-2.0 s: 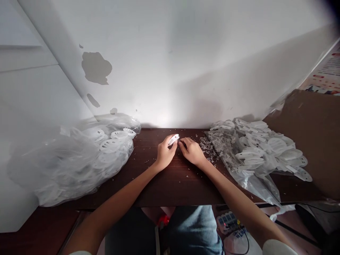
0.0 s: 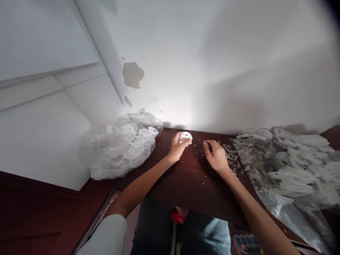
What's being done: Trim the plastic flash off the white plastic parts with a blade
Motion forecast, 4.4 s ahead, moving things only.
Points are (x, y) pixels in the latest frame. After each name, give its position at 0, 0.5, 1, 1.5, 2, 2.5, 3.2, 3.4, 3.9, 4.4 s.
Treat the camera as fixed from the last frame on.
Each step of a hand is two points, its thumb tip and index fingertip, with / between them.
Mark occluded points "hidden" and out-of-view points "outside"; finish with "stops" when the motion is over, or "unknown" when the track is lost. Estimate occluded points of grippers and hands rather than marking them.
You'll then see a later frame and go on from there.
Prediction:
white oval slotted plastic part: (185, 137) (204, 143) (192, 136) (186, 139) (190, 139) (201, 148) stops
small purple-handled blade tool: (207, 143) (215, 139) (210, 136) (217, 141) (223, 145) (230, 156) (228, 163) (229, 163) (221, 160) (226, 141)
left hand: (192, 138)/(188, 135) (200, 144)/(208, 140) (193, 135)/(192, 127) (185, 134)/(186, 132) (186, 134)/(189, 132) (199, 146)/(203, 142) (198, 144)/(202, 144) stops
right hand: (205, 144)/(204, 144) (208, 137)/(209, 142) (207, 137)/(208, 140) (219, 146)/(218, 147) (222, 149)/(222, 151) (226, 158)/(225, 159) (226, 164)/(226, 167) (228, 164)/(227, 167) (219, 160)/(218, 159) (223, 143)/(224, 145)

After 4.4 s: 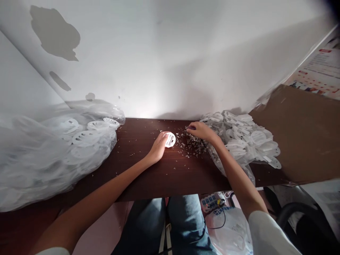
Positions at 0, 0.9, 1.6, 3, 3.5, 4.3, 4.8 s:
small purple-handled blade tool: (191, 128) (195, 131) (192, 133) (191, 136) (179, 139) (182, 132) (181, 133)
right hand: (188, 130)/(190, 132) (193, 132)/(191, 134) (188, 134)/(188, 135) (188, 138)/(185, 139) (176, 140)/(175, 141) (174, 131)/(177, 137) (173, 132)/(177, 137)

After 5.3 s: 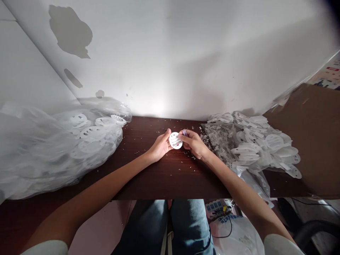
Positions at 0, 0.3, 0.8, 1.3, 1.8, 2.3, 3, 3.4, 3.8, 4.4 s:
white oval slotted plastic part: (176, 140) (175, 139) (172, 139) (175, 134) (170, 131) (168, 132) (168, 133) (170, 136) (166, 132) (174, 139)
small purple-handled blade tool: (185, 132) (186, 134) (185, 136) (192, 138) (182, 141) (181, 140) (181, 141) (182, 140) (183, 138) (185, 135)
left hand: (171, 130)/(177, 135) (176, 136)/(176, 136) (177, 140)/(175, 138) (168, 126)/(179, 137) (173, 136)/(173, 132) (174, 139)/(168, 131) (174, 139)/(169, 132) (175, 141)/(173, 136) (174, 136)/(168, 132) (169, 140)/(174, 140)
right hand: (178, 136)/(180, 137) (179, 135)/(181, 136) (178, 136)/(179, 137) (184, 138)/(183, 136) (178, 142)/(176, 138) (178, 140)/(176, 138) (178, 141)/(175, 138) (177, 142)/(175, 141) (186, 132)/(185, 131) (180, 136)/(182, 139)

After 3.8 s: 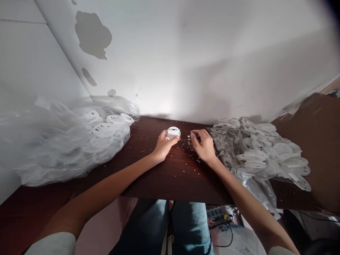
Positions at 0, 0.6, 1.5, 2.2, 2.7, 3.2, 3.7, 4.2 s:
white oval slotted plastic part: (173, 132) (181, 140) (148, 121) hidden hidden hidden hidden hidden
small purple-handled blade tool: (190, 139) (193, 136) (200, 136) (208, 127) (212, 122) (202, 129) hidden hidden
white oval slotted plastic part: hidden hidden hidden hidden (199, 122) (169, 125) stops
white oval slotted plastic part: hidden hidden hidden hidden (199, 125) (187, 128) (187, 125) (227, 125)
left hand: (181, 137)/(175, 132) (175, 140)/(181, 140) (154, 128)/(149, 112) (157, 134)/(152, 124) (185, 138)/(185, 126) (169, 123)/(168, 122) (166, 123)/(166, 122) (169, 124)/(168, 123)
right hand: (193, 134)/(192, 133) (188, 137)/(189, 141) (200, 128)/(193, 133) (226, 123)/(223, 119) (207, 120)/(206, 122) (193, 128)/(193, 130) (187, 125)/(190, 126) (230, 124)/(232, 125)

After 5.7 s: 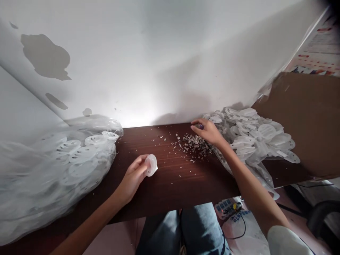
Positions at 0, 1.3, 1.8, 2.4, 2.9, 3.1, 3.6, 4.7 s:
small purple-handled blade tool: (199, 126) (187, 141) (186, 142) (186, 141) (185, 144) stops
white oval slotted plastic part: (151, 165) (175, 149) (176, 151) (174, 149) (172, 145) stops
left hand: (150, 158)/(152, 158) (177, 150)/(177, 145) (178, 152)/(179, 146) (169, 142)/(174, 142) (171, 145)/(172, 147) (172, 147)/(172, 147) (170, 144)/(170, 145) (173, 148)/(172, 148)
right hand: (192, 126)/(191, 125) (178, 145)/(176, 143) (178, 147)/(176, 145) (176, 144)/(177, 145) (175, 146)/(178, 143) (173, 147)/(177, 144) stops

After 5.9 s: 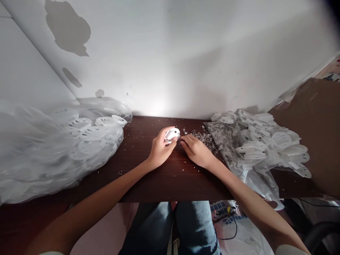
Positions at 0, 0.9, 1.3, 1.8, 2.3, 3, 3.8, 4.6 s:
small purple-handled blade tool: (183, 140) hidden hidden hidden (199, 139) (198, 133) (190, 138) (188, 139)
white oval slotted plastic part: (172, 135) (173, 135) (178, 139) (165, 132) (168, 132) (184, 148) (187, 149) (184, 148)
left hand: (178, 140)/(175, 128) (177, 139)/(175, 130) (178, 143)/(182, 134) (172, 132)/(167, 129) (174, 135)/(169, 128) (179, 149)/(183, 147) (179, 148)/(181, 149) (179, 149)/(183, 143)
right hand: (182, 143)/(179, 143) (182, 143)/(179, 143) (182, 142)/(180, 147) (204, 126)/(205, 130) (194, 142)/(195, 143) (191, 136)/(191, 135) (183, 144)/(183, 144) (183, 142)/(186, 146)

